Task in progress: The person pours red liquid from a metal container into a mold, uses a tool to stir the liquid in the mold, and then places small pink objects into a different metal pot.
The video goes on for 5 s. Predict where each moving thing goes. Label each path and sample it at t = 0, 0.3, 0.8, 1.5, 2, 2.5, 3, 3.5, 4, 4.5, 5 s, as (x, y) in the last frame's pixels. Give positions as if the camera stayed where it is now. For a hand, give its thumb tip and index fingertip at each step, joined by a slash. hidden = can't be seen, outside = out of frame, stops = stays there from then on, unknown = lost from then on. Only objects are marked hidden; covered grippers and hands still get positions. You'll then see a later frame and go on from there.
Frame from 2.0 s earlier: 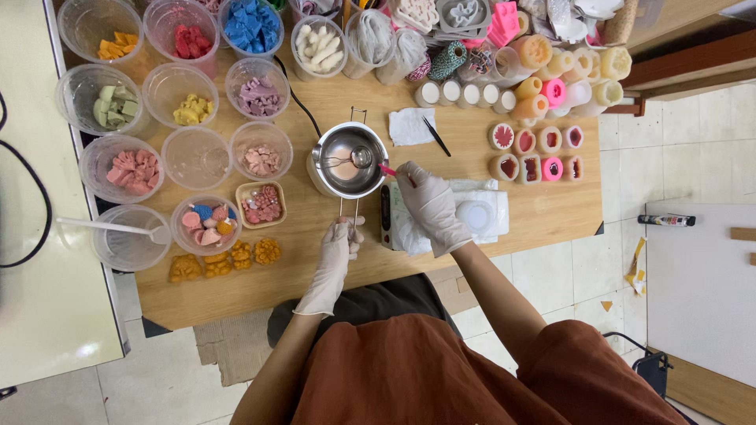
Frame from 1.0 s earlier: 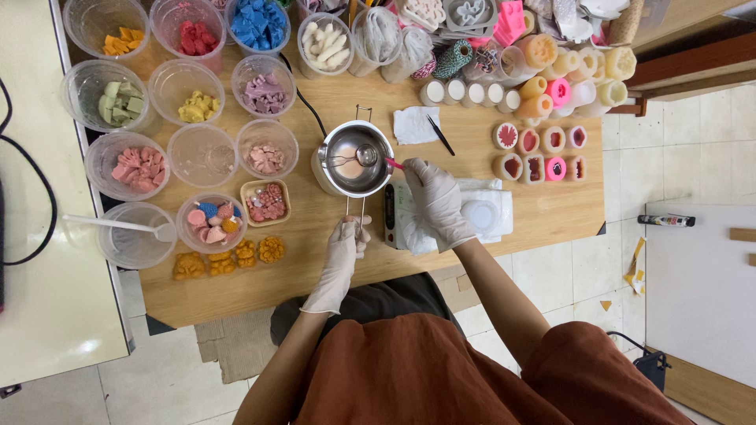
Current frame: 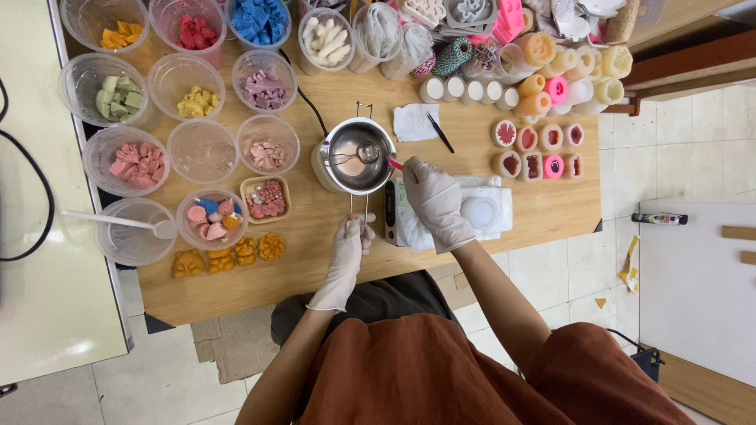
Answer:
pink stirring stick: (397, 164) (394, 168) (384, 176) (387, 165) (393, 171) (395, 173) (383, 182) (385, 178) (371, 184) (383, 188) (395, 179)
left hand: (355, 217)/(371, 219) (356, 218)/(373, 220) (357, 218)/(372, 221) (354, 218)/(371, 222) (353, 221)/(369, 223) (340, 218)/(356, 220) stops
right hand: (404, 169)/(407, 172) (402, 172)/(403, 175) (391, 174)/(395, 175) (393, 171)/(397, 167) (399, 179)/(401, 176) (404, 178)/(404, 174) (392, 185)/(393, 182) (390, 188)/(393, 184) (378, 194)/(385, 186) (404, 206)/(393, 188) (400, 189)/(402, 191)

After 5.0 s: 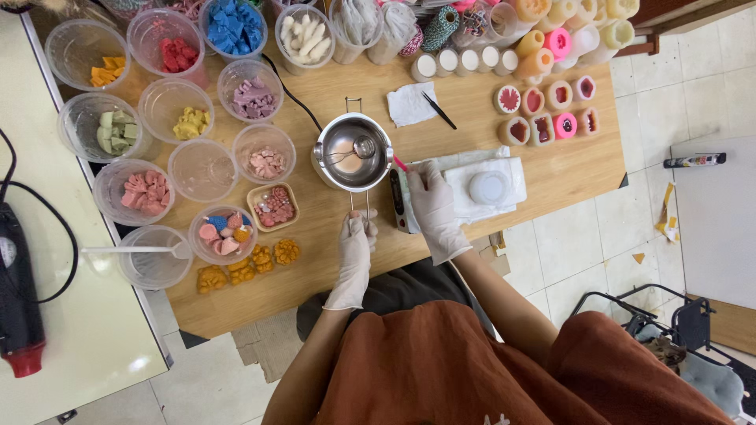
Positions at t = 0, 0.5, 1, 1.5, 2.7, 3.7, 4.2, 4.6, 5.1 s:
pink stirring stick: (402, 165) (386, 169) (380, 173) (375, 169) (387, 174) (385, 157) (386, 173) (424, 93) (406, 111)
left hand: (355, 215)/(373, 215) (355, 215)/(372, 215) (357, 214)/(374, 214) (359, 214)/(376, 214) (359, 213)/(376, 213) (337, 239)/(342, 235) (342, 244)/(345, 237) (335, 246)/(331, 238) (322, 247)/(317, 239)
right hand: (409, 174)/(410, 176) (395, 177)/(399, 177) (390, 178)/(392, 177) (394, 176)/(387, 163) (394, 172)/(405, 176) (393, 164)/(397, 163) (400, 174)/(392, 165) (439, 95)/(435, 90) (414, 92)/(418, 92)

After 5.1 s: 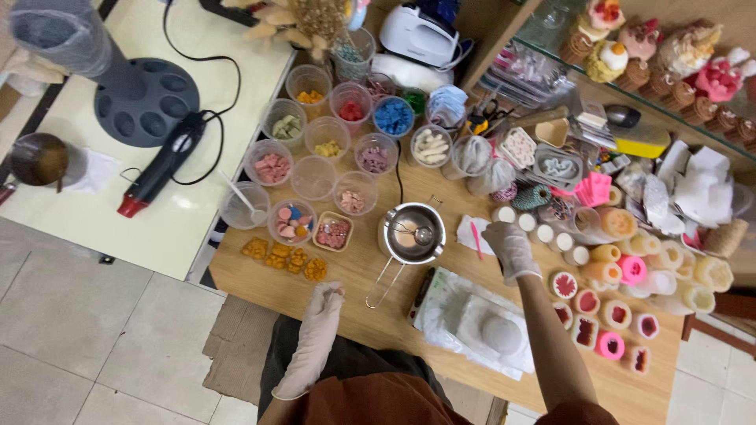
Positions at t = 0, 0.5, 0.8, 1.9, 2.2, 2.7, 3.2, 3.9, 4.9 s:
small handful of pink wax pieces: hidden hidden (234, 171) (380, 242) (356, 236) stops
left hand: (338, 296)/(339, 288) (270, 278)/(270, 263) (211, 264)/(212, 250) (217, 264)/(226, 254) (233, 275)/(239, 263) (226, 278)/(234, 263) (227, 280)/(236, 266) (225, 284)/(238, 271) (230, 285)/(243, 272)
right hand: (483, 231)/(487, 233) (272, 184)/(268, 169) (254, 182)/(249, 175) (391, 242)/(402, 244) (366, 213)/(375, 215) (260, 175)/(255, 164) (263, 184)/(262, 181) (263, 181)/(264, 175) (255, 182)/(255, 180)

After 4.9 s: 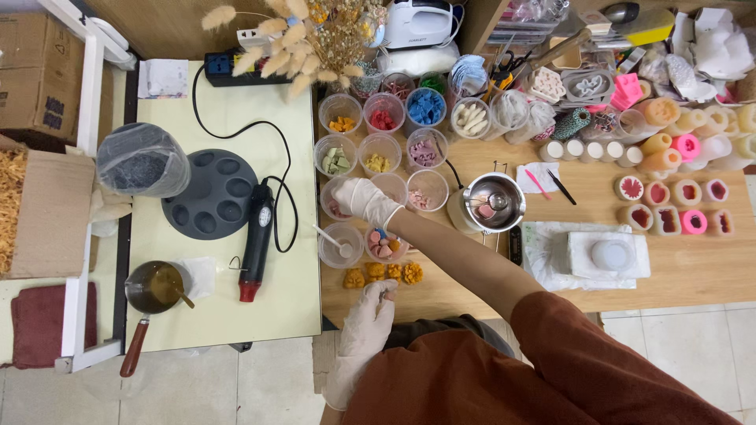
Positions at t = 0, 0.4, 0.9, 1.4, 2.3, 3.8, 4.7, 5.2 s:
handful of pink wax pieces: (338, 203) (337, 201) (487, 193) (498, 209) (489, 204) stops
left hand: (388, 299)/(391, 284) (392, 301)/(396, 286) (421, 304)/(424, 290) (436, 306)/(438, 294) (431, 302)/(432, 290) (395, 286)/(396, 278) (394, 289)/(395, 281) (398, 292)/(399, 284)
right hand: (341, 207)/(340, 205) (330, 204)/(339, 198) (488, 197)/(485, 194) (499, 218)/(497, 211) (498, 193)/(498, 194) (359, 211)/(358, 207) (361, 214)/(354, 212) (355, 207)/(352, 199)

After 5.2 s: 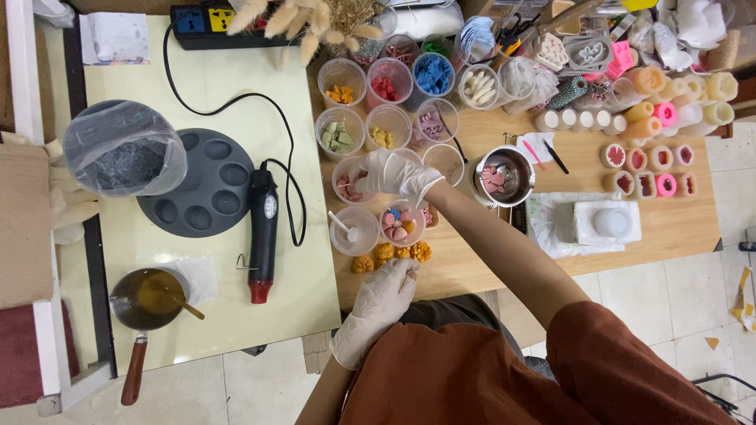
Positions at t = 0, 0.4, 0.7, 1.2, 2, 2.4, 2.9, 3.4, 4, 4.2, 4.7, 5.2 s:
handful of pink wax pieces: (358, 178) (389, 176) (472, 166) (502, 168) (500, 180) stops
left hand: (413, 276)/(414, 267) (413, 281)/(416, 269) (420, 286)/(421, 273) (438, 286)/(438, 272) (459, 284)/(457, 272) (454, 287)/(453, 273) (452, 280)/(450, 270) (429, 268)/(428, 258) (423, 263)/(421, 254) (423, 262)/(421, 252) (372, 213)/(356, 189) (373, 216)/(357, 184)
right hand: (361, 188)/(355, 179) (395, 169)/(384, 163) (481, 158)/(471, 155) (500, 172)/(500, 163) (511, 194)/(503, 184) (519, 176)/(516, 180) (399, 184)/(398, 177) (363, 188)/(362, 186) (363, 183)/(366, 180) (353, 189)/(355, 184) (353, 192)/(352, 190) (351, 197)/(349, 195)

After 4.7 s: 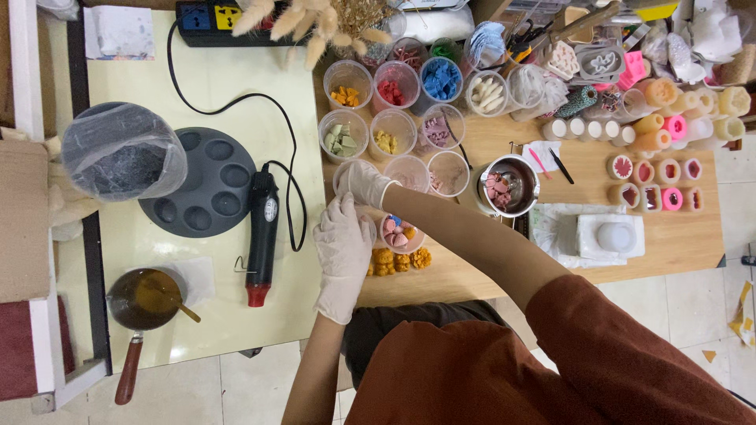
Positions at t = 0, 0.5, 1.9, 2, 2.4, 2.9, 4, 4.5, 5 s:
handful of pink wax pieces: hidden (346, 186) (516, 179) (504, 180) (499, 180) (490, 183) (497, 182) (502, 180) (497, 186)
left hand: (365, 219)/(350, 194) (367, 221)/(351, 188) (407, 264)/(406, 241) (419, 269)/(417, 245) (429, 284)/(422, 266) (423, 281)/(415, 264) stops
right hand: (350, 193)/(348, 191) (347, 199)/(345, 197) (510, 191)/(504, 172) (502, 188)/(502, 171) (495, 180)/(496, 177) (486, 182)/(492, 183) (499, 183)/(505, 175) (503, 175)/(510, 173) (501, 190)/(497, 185)

